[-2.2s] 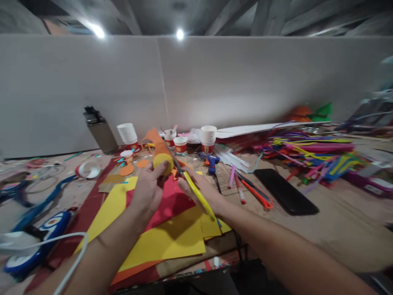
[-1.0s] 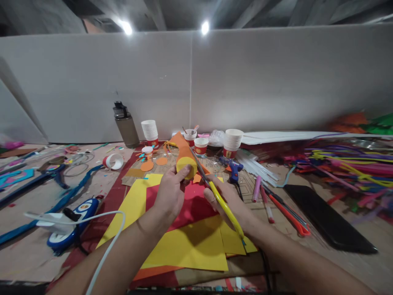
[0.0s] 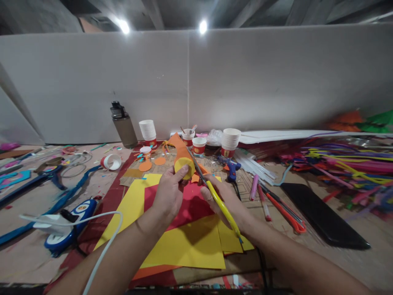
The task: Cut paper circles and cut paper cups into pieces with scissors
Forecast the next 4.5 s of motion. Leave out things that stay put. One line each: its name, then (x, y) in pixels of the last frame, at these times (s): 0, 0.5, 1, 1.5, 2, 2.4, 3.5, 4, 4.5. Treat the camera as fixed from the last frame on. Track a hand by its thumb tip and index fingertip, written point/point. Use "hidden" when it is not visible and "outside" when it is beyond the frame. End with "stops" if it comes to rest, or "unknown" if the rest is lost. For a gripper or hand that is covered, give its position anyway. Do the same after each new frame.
long orange paper strip: (181, 147) (181, 148) (183, 146) (185, 145) (187, 145) (188, 145) (192, 147) stops
left hand: (191, 165)/(185, 166) (191, 165)/(185, 166) (191, 164)/(187, 164) (190, 164)/(188, 161) (192, 166)/(190, 162) (191, 166)/(190, 163) (195, 168)/(193, 166) stops

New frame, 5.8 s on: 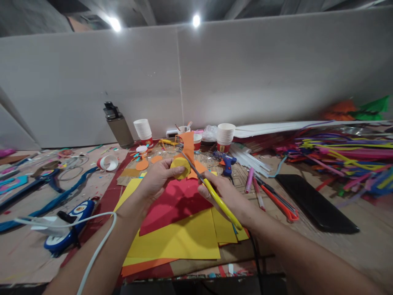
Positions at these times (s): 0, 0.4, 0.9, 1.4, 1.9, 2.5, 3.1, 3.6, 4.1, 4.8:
scissors with yellow and red handles: (204, 180) (204, 181) (203, 187) (213, 179) (208, 166) (220, 170) (218, 170) (201, 174) (197, 179) (197, 180)
yellow paper circle template: (180, 168) (178, 169) (175, 170) (162, 159) (187, 174) (195, 173) (190, 173) (165, 157) (159, 152) (160, 153)
long orange paper strip: (189, 147) (188, 149) (186, 156) (168, 145) (201, 163) (212, 163) (210, 163) (176, 145) (168, 138) (169, 138)
left hand: (187, 168)/(187, 165) (185, 170)/(184, 169) (180, 174)/(178, 174) (168, 161)/(170, 158) (192, 179)/(191, 178) (198, 175)/(196, 175) (195, 172)/(196, 169) (170, 154)/(166, 152) (163, 150)/(159, 148) (164, 151)/(160, 148)
right hand: (196, 190)/(206, 192) (196, 190)/(206, 194) (194, 195)/(201, 196) (203, 184)/(205, 176) (188, 178)/(195, 157) (200, 170)/(205, 158) (199, 169)/(203, 158) (191, 181)/(193, 175) (187, 190)/(191, 187) (188, 190)/(196, 191)

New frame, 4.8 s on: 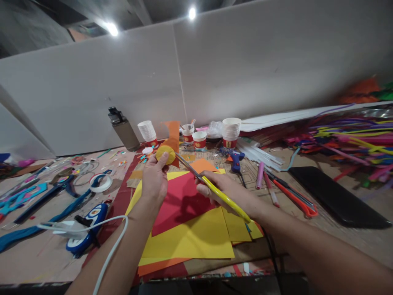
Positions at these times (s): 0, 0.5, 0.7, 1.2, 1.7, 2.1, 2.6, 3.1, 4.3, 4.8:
yellow paper circle template: (165, 155) (174, 159) (181, 163) (184, 165) (185, 165) (185, 165) (185, 165) (184, 166) (180, 169) (176, 173)
long orange paper strip: (173, 138) (185, 142) (195, 145) (201, 149) (199, 148) (200, 149) (202, 150) (201, 152) (204, 160) (194, 163)
left hand: (169, 152)/(166, 150) (179, 156)/(175, 154) (186, 160)/(183, 157) (189, 162)/(187, 159) (188, 162)/(185, 160) (189, 163)/(186, 160) (189, 163)/(187, 159) (188, 164)/(186, 159) (186, 169)/(187, 163) (180, 175)/(182, 170)
right hand: (196, 191)/(204, 191) (198, 187)/(203, 186) (199, 185)/(203, 183) (198, 184)/(206, 185) (196, 183)/(203, 182) (197, 183)/(205, 184) (199, 183)/(206, 184) (200, 184)/(205, 184) (200, 190)/(209, 188) (199, 194)/(206, 192)

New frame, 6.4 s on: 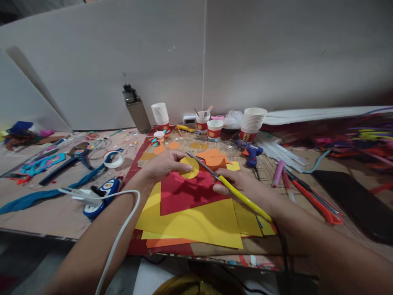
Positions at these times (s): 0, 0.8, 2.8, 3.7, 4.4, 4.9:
scissors with yellow and red handles: (221, 179) (222, 176) (206, 214) stops
yellow paper circle template: (189, 167) (185, 165) hidden (176, 148) (189, 155) (200, 158)
long orange paper strip: (206, 165) (204, 178) (194, 173) (217, 273) hidden hidden
broad orange paper piece: (214, 157) (214, 157) (214, 157) (210, 157) (211, 154) (203, 159)
right hand: (212, 190)/(216, 188) (212, 184)/(219, 185) (207, 179)/(205, 175) (216, 159)/(220, 153) (217, 155)/(218, 155) (209, 158)/(208, 157)

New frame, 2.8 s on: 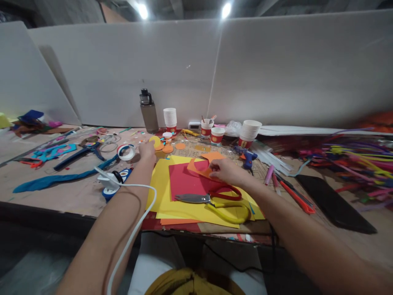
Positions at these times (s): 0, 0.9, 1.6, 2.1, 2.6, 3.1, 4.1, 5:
yellow paper circle template: hidden (187, 146) (199, 153) (209, 155) (215, 155) stops
long orange paper strip: (200, 169) (217, 253) hidden hidden hidden hidden hidden hidden
right hand: (212, 175)/(210, 171) (219, 159)/(223, 155) (220, 155)/(221, 157) (217, 155)/(215, 155) (217, 158)/(217, 154) (217, 161)/(218, 154) (219, 157)/(218, 151) (219, 159)/(220, 150)

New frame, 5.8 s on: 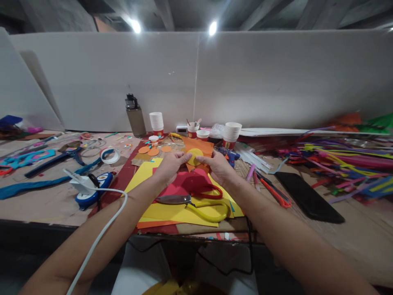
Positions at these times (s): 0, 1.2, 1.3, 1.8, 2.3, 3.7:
scissors with yellow and red handles: (191, 201) (191, 201) (191, 201) (191, 201) (191, 201) (187, 152)
yellow paper circle template: (195, 157) (193, 159) (193, 160) (192, 162) (177, 151) (157, 125)
broad orange paper piece: (197, 151) (196, 153) (195, 154) (194, 156) (178, 147) (155, 121)
left hand: (194, 153)/(196, 156) (188, 148)/(192, 154) (193, 154)/(193, 157) (196, 162)/(193, 161) (180, 148)/(176, 149) (157, 122)/(155, 127)
right hand: (195, 158)/(198, 149) (194, 160)/(195, 151) (193, 162)/(193, 152) (193, 164)/(191, 153) (200, 159)/(200, 160) (178, 158)/(182, 157)

